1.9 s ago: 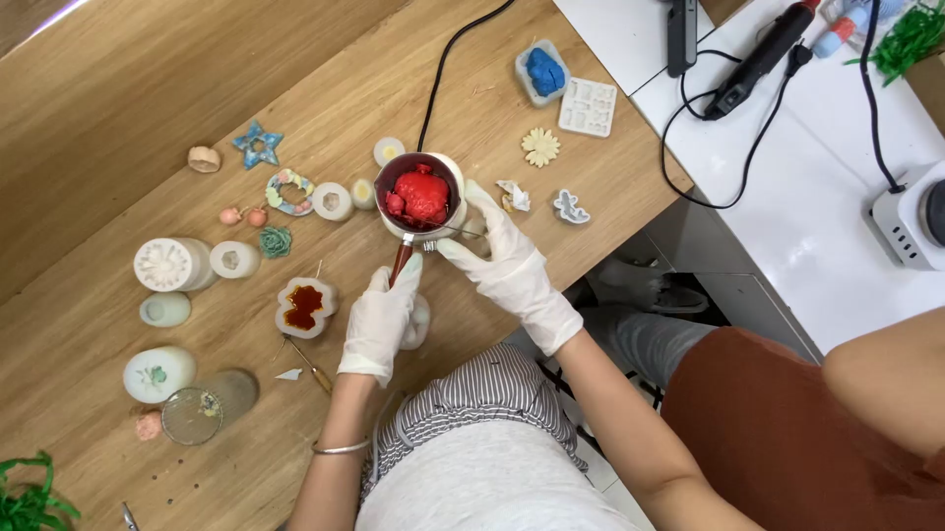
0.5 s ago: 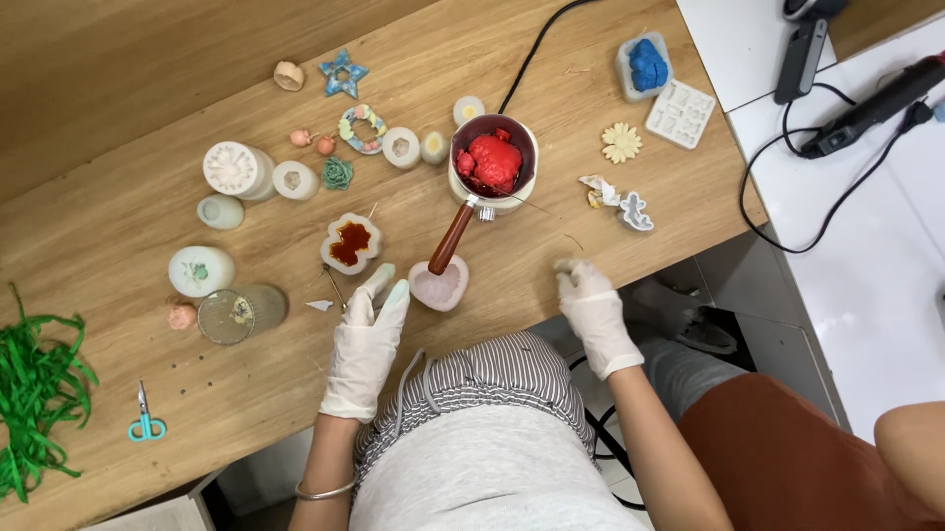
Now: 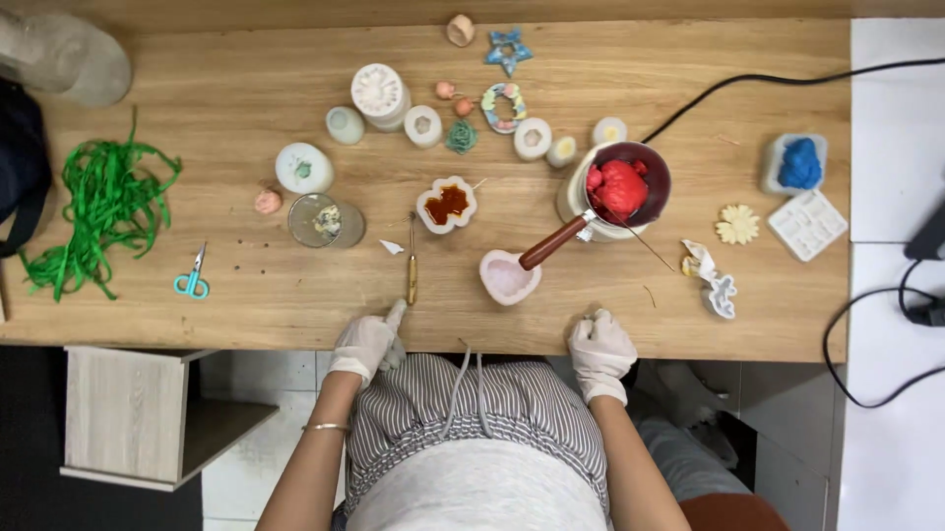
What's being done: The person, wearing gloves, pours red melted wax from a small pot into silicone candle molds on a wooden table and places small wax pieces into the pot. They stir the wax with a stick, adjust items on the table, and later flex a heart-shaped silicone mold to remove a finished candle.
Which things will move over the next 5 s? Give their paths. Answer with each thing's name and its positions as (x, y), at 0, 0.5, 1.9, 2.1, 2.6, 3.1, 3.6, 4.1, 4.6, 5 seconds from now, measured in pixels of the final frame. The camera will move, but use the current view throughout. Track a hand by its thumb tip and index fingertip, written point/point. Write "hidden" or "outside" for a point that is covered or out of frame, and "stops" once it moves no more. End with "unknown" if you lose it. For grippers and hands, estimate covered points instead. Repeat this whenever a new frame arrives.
small metal pot with wooden handle: (626, 187) (626, 187) (626, 187) (626, 187) (626, 187) (605, 186) (591, 183) stops
thin gold stirring stick: (651, 249) (651, 249) (630, 221) (630, 209) (650, 206) (659, 224) (667, 226) (665, 223) (661, 207) (654, 227)
left hand: (402, 303)/(395, 354) (406, 300)/(392, 332) (392, 301)/(395, 345) (389, 301)/(393, 343) (379, 325)/(372, 346) (555, 257)/(516, 196) (557, 251)/(560, 216) (571, 232)/(536, 201) (572, 236)/(537, 205) (581, 239)/(553, 260)
right hand: (590, 318)/(596, 317) (592, 322)/(595, 321) (623, 204)/(617, 198) (624, 189)/(625, 177) (646, 203)/(654, 188) (645, 237)/(654, 213) (664, 211)/(646, 192) (660, 208)/(639, 194) (655, 192)/(640, 181) (638, 233)/(654, 204)

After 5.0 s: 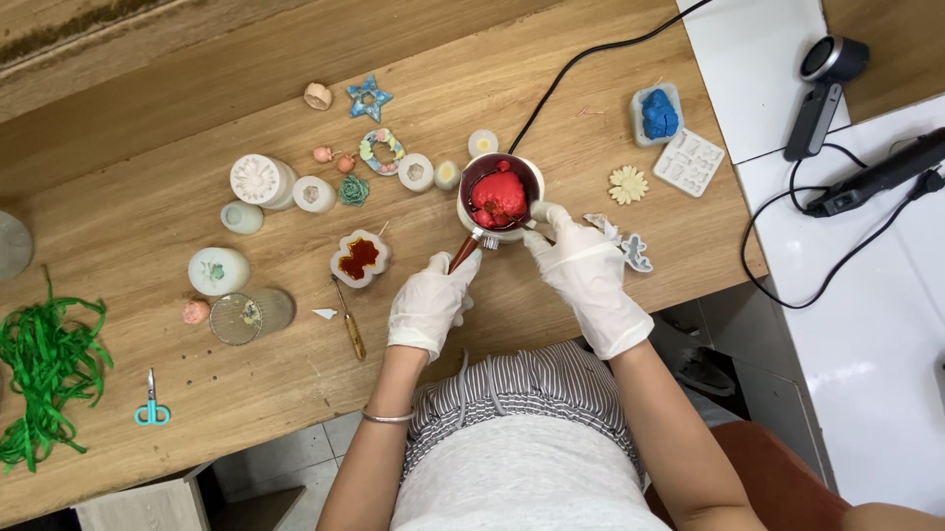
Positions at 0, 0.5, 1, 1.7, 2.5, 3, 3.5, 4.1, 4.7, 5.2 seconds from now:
thin gold stirring stick: (539, 224) (541, 207) (548, 200) (539, 181) (549, 208) (536, 186) (488, 250) (547, 218) (535, 214) (541, 211)
left hand: (477, 255)/(466, 278) (478, 275)/(476, 261) (454, 290)/(476, 246) (472, 273)/(465, 263) (479, 266)/(452, 278) (478, 270)/(453, 281) (468, 278)/(454, 280) (474, 276)/(454, 278) (469, 279)/(452, 280) (478, 274)/(452, 283)
right hand: (524, 235)/(532, 204) (545, 210)/(535, 198) (548, 217)/(539, 200) (535, 185)/(541, 164) (552, 212)/(567, 219) (546, 174)/(531, 181) (466, 271)/(487, 255) (559, 222)/(552, 201) (529, 218)/(525, 206) (552, 219)/(541, 205)

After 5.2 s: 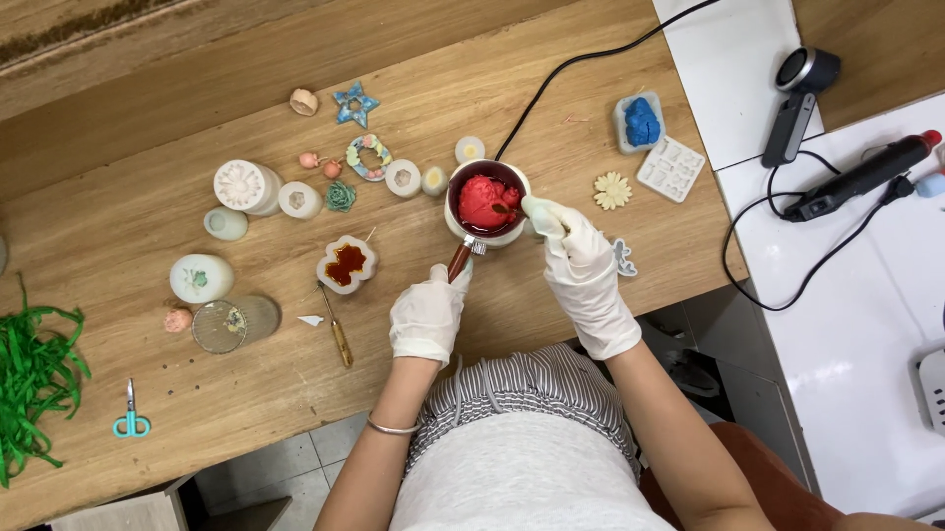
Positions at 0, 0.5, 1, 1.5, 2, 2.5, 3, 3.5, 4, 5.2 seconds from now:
thin gold stirring stick: (529, 211) (518, 191) (536, 181) (526, 196) (508, 210) (505, 196) (504, 225) (529, 206) (530, 198) (520, 199)
left hand: (466, 275)/(441, 284) (465, 290)/(475, 261) (476, 299)/(485, 259) (482, 303)/(490, 261) (483, 266)/(480, 280) (471, 271)/(470, 284) (477, 267)/(474, 281) stops
right hand: (539, 219)/(529, 205) (524, 179)/(514, 175) (540, 171)/(532, 161) (521, 202)/(509, 184) (501, 202)/(505, 191) (509, 180)/(509, 185) (500, 218)/(499, 215) (522, 196)/(529, 199) (537, 195)/(533, 184) (514, 190)/(507, 181)

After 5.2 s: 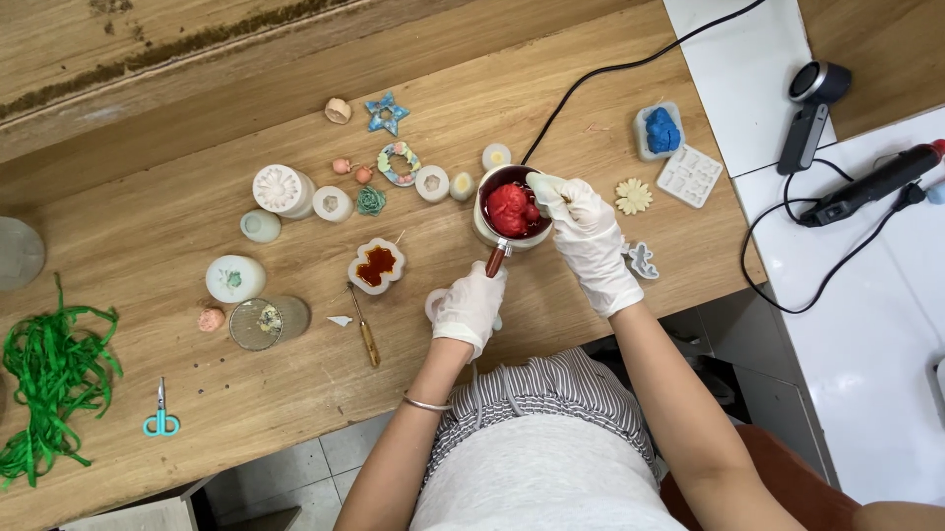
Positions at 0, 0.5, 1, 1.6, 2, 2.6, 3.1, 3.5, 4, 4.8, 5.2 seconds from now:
thin gold stirring stick: (546, 199) (553, 222) (561, 201) (561, 208) (556, 204) (556, 206) (551, 200) (556, 207) (546, 191) (544, 190) (563, 184)
left hand: (500, 267)/(494, 285) (500, 267)/(492, 287) (499, 264)/(492, 289) (496, 264)/(491, 289) (499, 262)/(493, 287) (497, 260)/(491, 287) (498, 260)/(491, 285) (498, 260)/(491, 285) (501, 258)/(492, 283) (500, 257)/(486, 270) (492, 249)/(475, 269)
right hand: (541, 190)/(532, 182) (546, 222)/(541, 213) (572, 187)/(558, 189) (569, 187)/(564, 192) (552, 193)/(548, 190) (583, 191)/(564, 195) (542, 201)/(539, 195) (575, 180)/(555, 197) (579, 165)/(551, 180) (541, 179)/(537, 174) (578, 169)/(564, 175)

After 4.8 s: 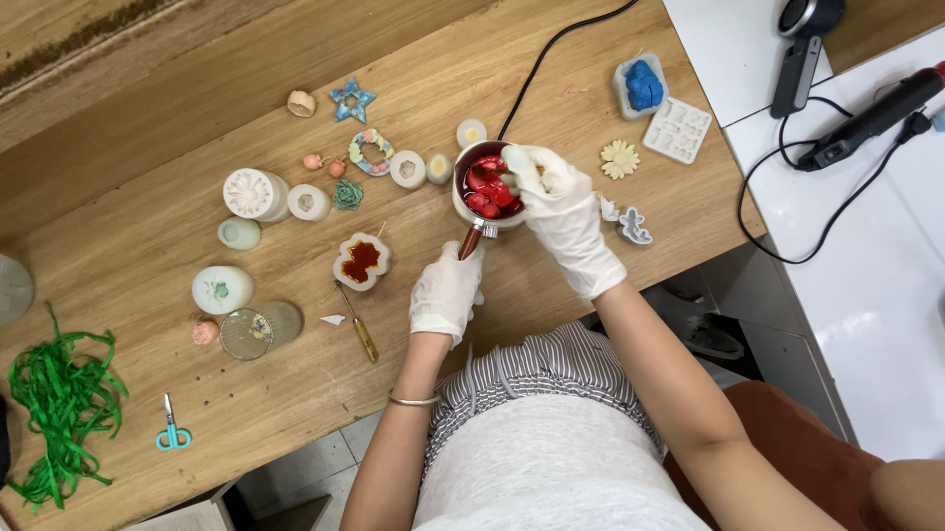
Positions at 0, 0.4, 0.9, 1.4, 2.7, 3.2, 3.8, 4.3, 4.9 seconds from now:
thin gold stirring stick: (518, 171) (540, 162) (537, 190) (517, 196) (515, 197) (507, 185) (538, 176) (543, 182) (542, 173)
left hand: (480, 244)/(469, 258) (472, 236)/(458, 258) (472, 237)/(458, 258) (473, 236)/(462, 265) (453, 236)/(430, 226) (441, 229)/(422, 224) (467, 248)/(452, 250) (473, 247)/(456, 259) (466, 265)/(478, 240)
right hand: (513, 160)/(510, 155) (553, 145)/(541, 152) (549, 161)/(541, 178) (508, 189)/(502, 183) (508, 202)/(495, 190) (506, 178)/(497, 174) (541, 168)/(531, 161) (558, 155)/(541, 176) (544, 163)/(540, 166)

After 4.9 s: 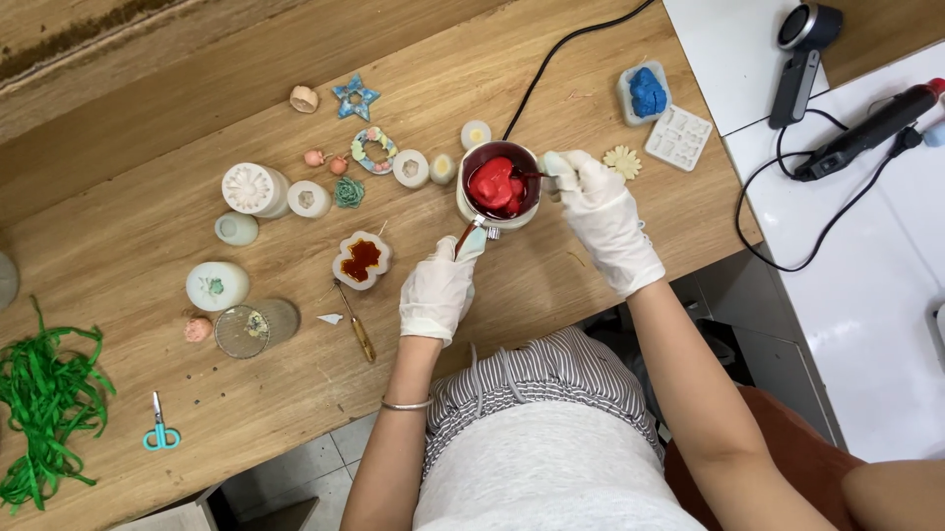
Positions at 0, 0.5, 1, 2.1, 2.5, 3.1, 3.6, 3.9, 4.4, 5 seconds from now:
thin gold stirring stick: (542, 174) (539, 188) (549, 186) (534, 174) (538, 161) (544, 181) (515, 203) (534, 164) (545, 185) (540, 168)
left hand: (465, 265)/(476, 241) (476, 247)/(463, 254) (467, 261)/(476, 244) (462, 261)/(473, 234) (459, 263)/(473, 234) (470, 248)/(456, 245) (472, 249)/(459, 248) (470, 251)/(457, 250) (460, 267)/(481, 239) (463, 260)/(473, 240)
right hand: (544, 164)/(539, 167) (568, 160)/(539, 176) (591, 165)/(558, 177) (557, 148)/(538, 164) (554, 153)/(545, 151) (563, 147)/(543, 172) (516, 199)/(518, 183) (532, 167)/(530, 151) (561, 151)/(545, 174) (549, 159)/(548, 158)

